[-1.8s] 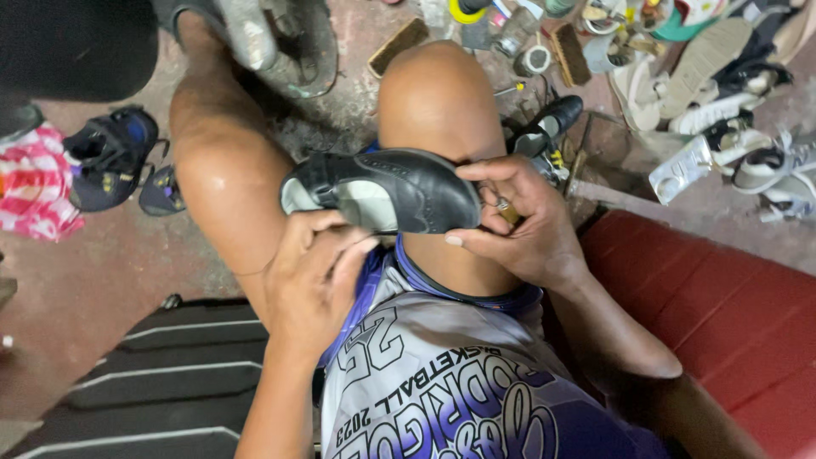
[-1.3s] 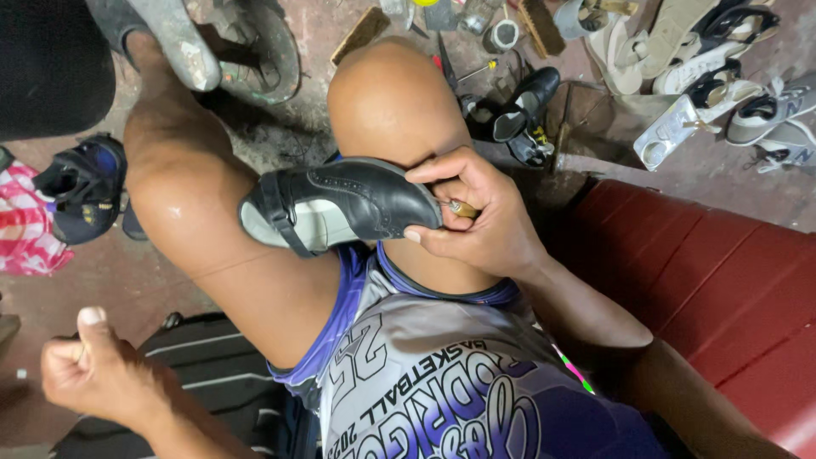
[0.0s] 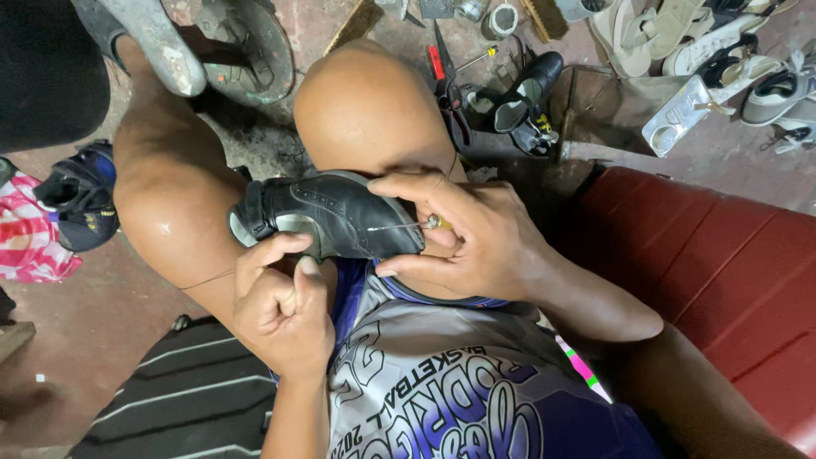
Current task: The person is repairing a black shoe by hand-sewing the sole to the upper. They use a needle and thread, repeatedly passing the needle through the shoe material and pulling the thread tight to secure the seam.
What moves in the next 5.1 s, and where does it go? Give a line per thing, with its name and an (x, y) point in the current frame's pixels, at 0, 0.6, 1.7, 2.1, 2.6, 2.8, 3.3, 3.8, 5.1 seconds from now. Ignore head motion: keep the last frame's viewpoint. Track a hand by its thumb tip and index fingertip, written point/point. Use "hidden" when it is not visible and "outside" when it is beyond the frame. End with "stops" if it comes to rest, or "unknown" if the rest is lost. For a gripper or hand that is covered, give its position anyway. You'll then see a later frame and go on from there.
black leather strap shoe: (329, 213) (329, 202) (341, 217) (357, 216) (349, 220) (350, 222) (349, 220) (324, 213) (340, 222)
sewing awl with yellowish handle: (431, 222) (435, 207) (453, 147) (509, 171) (448, 246) (446, 250) (445, 248) (440, 236) (465, 219)
black sewing thread: (210, 279) (212, 271) (217, 282) (270, 265) (262, 257) (260, 264) (253, 261) (247, 265) (228, 316)
left hand: (308, 257)/(299, 300) (333, 242)/(311, 258) (344, 266)/(301, 237) (412, 247)/(361, 189) (401, 264)/(344, 208) (397, 265)/(342, 209) (400, 263)/(347, 209) (410, 260)/(364, 211) (325, 296)/(286, 283)
right hand: (387, 274)/(378, 179) (387, 240)/(384, 198) (442, 166)/(451, 198) (517, 132)/(479, 165) (467, 259)/(440, 233) (467, 260)/(435, 237) (470, 255)/(432, 235) (467, 245)/(435, 223) (469, 232)/(452, 223)

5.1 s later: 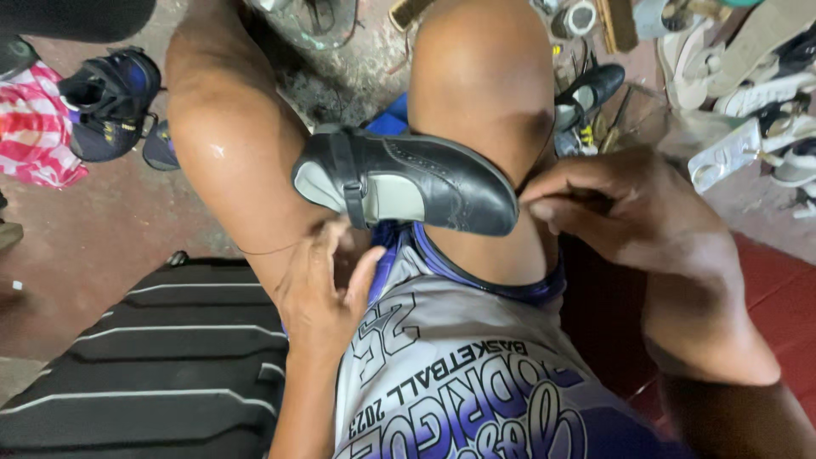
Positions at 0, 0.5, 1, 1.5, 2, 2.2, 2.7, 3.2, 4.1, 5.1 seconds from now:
black leather strap shoe: (408, 179) (399, 173) (390, 159) (382, 157) (401, 168) (396, 165) (394, 161) (399, 172) (407, 180) (416, 184)
sewing awl with yellowish handle: (542, 201) (522, 205) (480, 209) (495, 212) (510, 215) (498, 217) (492, 219) (540, 205) (586, 218) (558, 238)
black sewing thread: (265, 251) (264, 245) (275, 226) (263, 239) (271, 239) (267, 241) (254, 239) (287, 227) (320, 234) (321, 231)
left hand: (365, 254)/(332, 231) (344, 231)/(364, 224) (400, 191)/(406, 206) (404, 199)/(391, 223) (416, 205)/(399, 229) (418, 203)/(401, 230) (414, 202)/(412, 222) (404, 200)/(401, 211) (522, 227)/(520, 209) (534, 272)/(545, 160)
right hand: (543, 216)/(528, 203) (541, 213)/(524, 201) (509, 216)/(498, 189) (512, 240)/(493, 204) (522, 221)/(522, 216) (509, 221)/(504, 191) (502, 223)/(504, 213) (512, 220)/(566, 209) (536, 235)/(601, 225) (519, 246)/(522, 239)

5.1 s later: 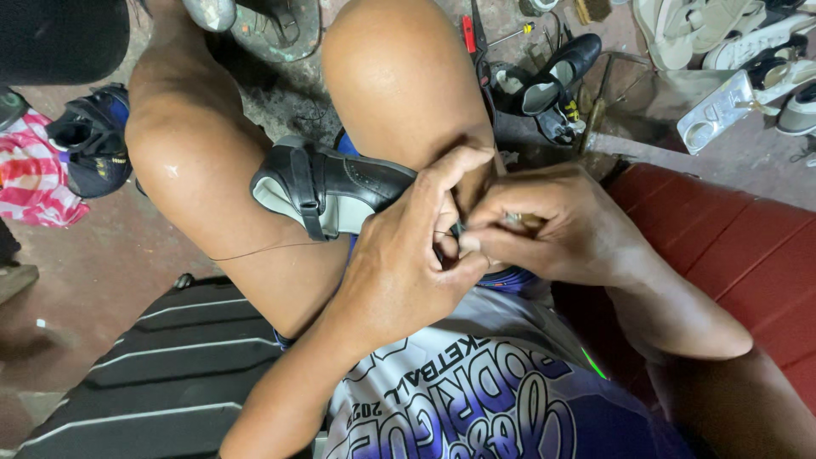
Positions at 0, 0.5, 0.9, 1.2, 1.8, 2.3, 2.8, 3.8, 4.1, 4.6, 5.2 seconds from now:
sewing awl with yellowish handle: (516, 221) (520, 232) (522, 241) (513, 239) (483, 217) (475, 211) (476, 216) (463, 216) (453, 208) (496, 173) (479, 181)
black sewing thread: (268, 250) (259, 263) (267, 258) (259, 251) (232, 279) (254, 255) (228, 263) (231, 252) (230, 250) (228, 253) (237, 260)
left hand: (491, 260)/(478, 146) (493, 261)/(457, 134) (496, 244)/(441, 110) (475, 250)/(456, 142) (326, 267)/(284, 248) (45, 314)/(55, 352) (360, 234)/(349, 231) (342, 233)/(338, 224) (350, 219)/(341, 220) (351, 227)/(339, 233) (415, 240)/(410, 222)

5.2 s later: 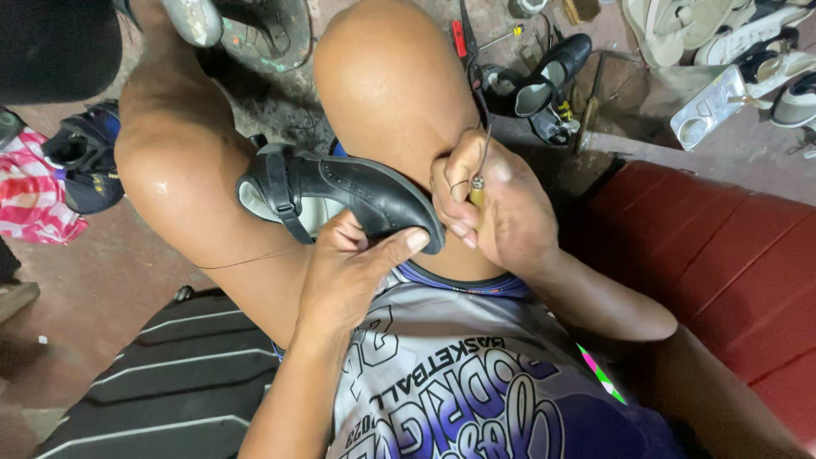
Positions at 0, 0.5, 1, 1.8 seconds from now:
black leather strap shoe: (344, 191) (340, 207) (335, 200) (328, 178)
sewing awl with yellowish handle: (478, 182) (450, 264) (441, 251) (438, 213)
black sewing thread: (242, 261) (260, 249) (256, 245) (246, 248)
left hand: (417, 241)/(412, 223) (386, 270)/(388, 242) (393, 263)/(389, 239) (416, 232)/(403, 220)
right hand: (487, 160)/(468, 188) (474, 266)/(449, 250) (468, 261)/(438, 238) (472, 231)/(444, 199)

